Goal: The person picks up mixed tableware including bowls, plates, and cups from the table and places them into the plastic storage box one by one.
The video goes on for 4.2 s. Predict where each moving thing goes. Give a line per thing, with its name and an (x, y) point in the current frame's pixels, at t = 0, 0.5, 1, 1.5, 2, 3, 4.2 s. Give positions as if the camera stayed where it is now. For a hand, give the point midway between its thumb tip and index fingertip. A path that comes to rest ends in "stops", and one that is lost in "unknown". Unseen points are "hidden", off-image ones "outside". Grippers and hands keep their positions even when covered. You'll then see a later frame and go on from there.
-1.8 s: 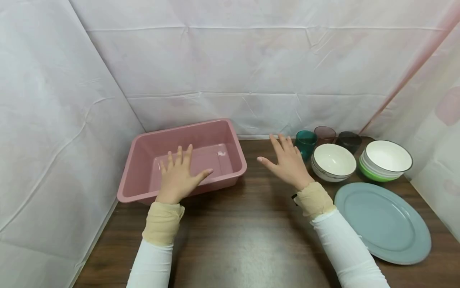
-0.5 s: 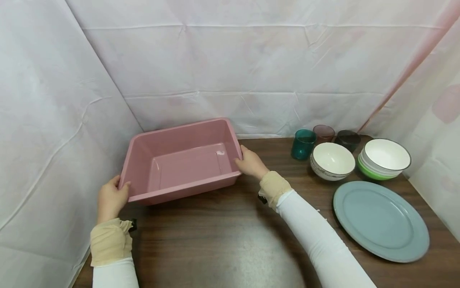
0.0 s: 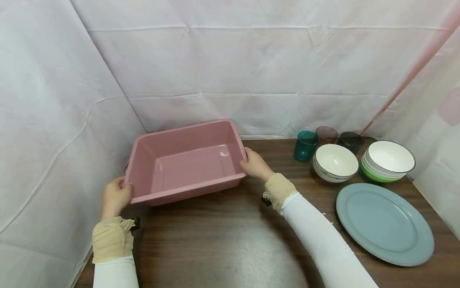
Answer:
pink plastic storage box: (188, 162) (195, 164) (205, 167) (215, 168) (224, 171) (241, 179) (245, 180)
left hand: (125, 182) (131, 182) (140, 181) (148, 182) (157, 182) (173, 185) (180, 181)
right hand: (240, 156) (247, 159) (258, 165) (271, 169) (281, 175) (304, 187) (312, 185)

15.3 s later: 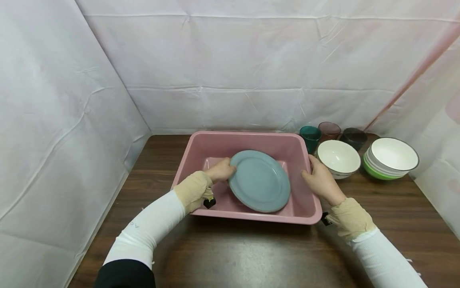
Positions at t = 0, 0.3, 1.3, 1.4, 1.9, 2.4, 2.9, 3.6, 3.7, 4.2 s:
left hand: (236, 167) (233, 171) (228, 180) (228, 180) (233, 164) (229, 136) (174, 135) (178, 164) stops

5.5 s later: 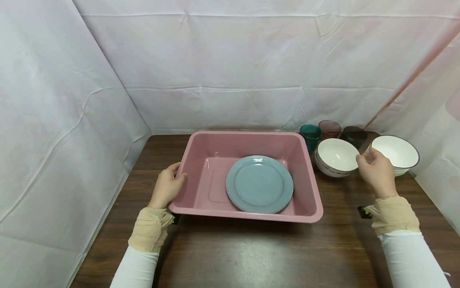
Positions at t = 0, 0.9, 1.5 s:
right hand: (364, 153) (360, 162) unknown

